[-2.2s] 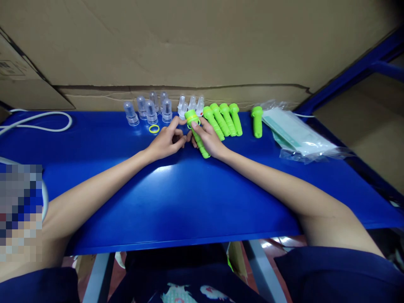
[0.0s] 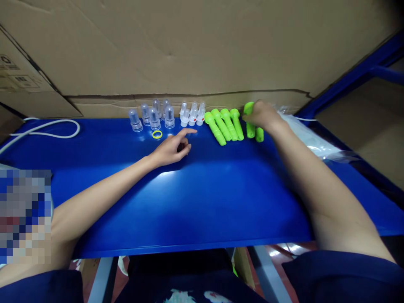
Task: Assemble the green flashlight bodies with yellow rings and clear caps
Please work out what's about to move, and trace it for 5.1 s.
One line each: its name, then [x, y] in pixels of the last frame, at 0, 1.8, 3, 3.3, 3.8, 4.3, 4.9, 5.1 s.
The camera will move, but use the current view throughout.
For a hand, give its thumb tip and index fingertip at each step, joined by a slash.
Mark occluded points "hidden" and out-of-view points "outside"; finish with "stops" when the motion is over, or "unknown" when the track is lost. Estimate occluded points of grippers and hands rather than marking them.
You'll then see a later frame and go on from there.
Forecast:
green flashlight body: [259, 130] [253, 122] [182, 140] [185, 141] [190, 141] [192, 142] [189, 140] [187, 142]
left hand: [189, 147]/[197, 133] [162, 135]/[168, 128] [171, 117]/[163, 107] [174, 120]/[166, 107] [177, 124]/[167, 107] [178, 124]/[171, 113] [175, 122]/[169, 117] [177, 121]/[170, 117]
right hand: [243, 118]/[250, 114] [245, 114]/[257, 105] [173, 129]/[176, 123] [173, 130]/[173, 121] [177, 122]/[172, 128] [176, 124]/[177, 126] [177, 122]/[173, 126] [176, 124]/[173, 124]

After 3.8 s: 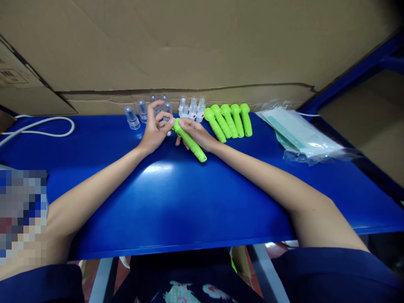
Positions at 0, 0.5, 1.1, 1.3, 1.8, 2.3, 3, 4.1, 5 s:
left hand: [175, 121]/[165, 103] [177, 121]/[170, 109] [173, 119]/[167, 113] [175, 118]/[168, 113] [179, 123]/[169, 114] [180, 123]/[170, 119] [178, 124]/[169, 122] [178, 124]/[171, 119] [180, 122]/[180, 121]

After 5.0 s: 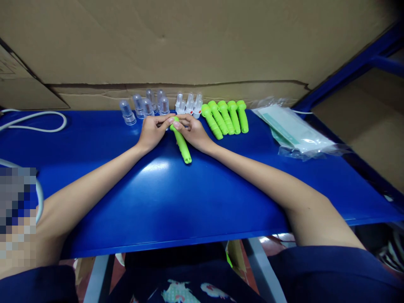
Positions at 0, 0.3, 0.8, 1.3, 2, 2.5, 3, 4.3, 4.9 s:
left hand: [177, 118]/[177, 117] [177, 118]/[177, 118] [173, 120]/[177, 116] [172, 120]/[175, 114] [172, 119]/[176, 115] [173, 119]/[174, 114] [173, 120]/[174, 114] [174, 118]/[170, 117] [174, 118]/[166, 109]

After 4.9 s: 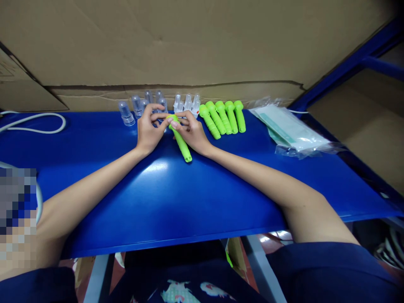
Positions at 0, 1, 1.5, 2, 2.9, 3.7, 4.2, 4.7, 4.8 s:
left hand: [172, 119]/[165, 110] [175, 118]/[163, 112] [174, 118]/[166, 106] [175, 120]/[178, 110] [175, 125]/[177, 114] [178, 121]/[177, 117] [180, 121]/[178, 114] [179, 121]/[176, 121] [179, 121]/[176, 121]
right hand: [170, 123]/[174, 118] [171, 123]/[174, 120] [172, 121]/[175, 116] [178, 116]/[180, 113] [176, 117]/[180, 114] [175, 120]/[180, 118] stops

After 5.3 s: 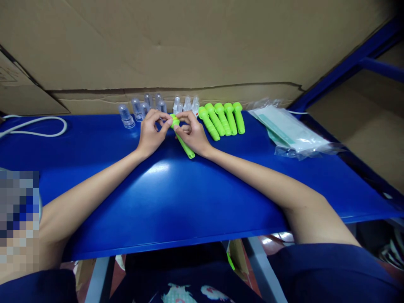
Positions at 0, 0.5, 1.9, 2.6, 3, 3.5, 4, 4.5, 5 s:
yellow ring: [174, 120] [172, 120] [171, 125] [169, 127] [168, 127] [170, 127] stops
left hand: [174, 118]/[170, 120] [170, 120]/[166, 117] [174, 118]/[169, 124] [175, 117]/[164, 129] [173, 118]/[162, 129] [173, 118]/[168, 125] stops
right hand: [171, 126]/[177, 119] [170, 127]/[175, 120] [169, 129]/[175, 123] stops

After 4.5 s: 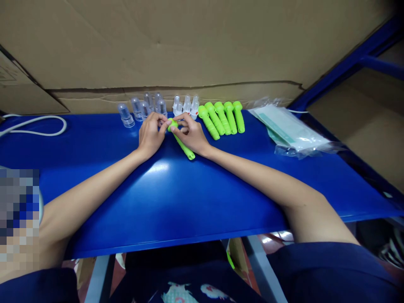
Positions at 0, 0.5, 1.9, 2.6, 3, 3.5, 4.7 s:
green flashlight body: [181, 141] [181, 142] [182, 133] [183, 137] [183, 136] [183, 136] [186, 141]
yellow ring: [172, 124] [171, 124] [175, 115] [176, 120] [175, 119] [175, 118] [177, 121]
right hand: [167, 128]/[173, 123] [167, 128]/[173, 123] [179, 115]/[179, 115] [178, 116]/[180, 118] [178, 116]/[180, 117] [178, 115]/[181, 117] [173, 115]/[180, 121]

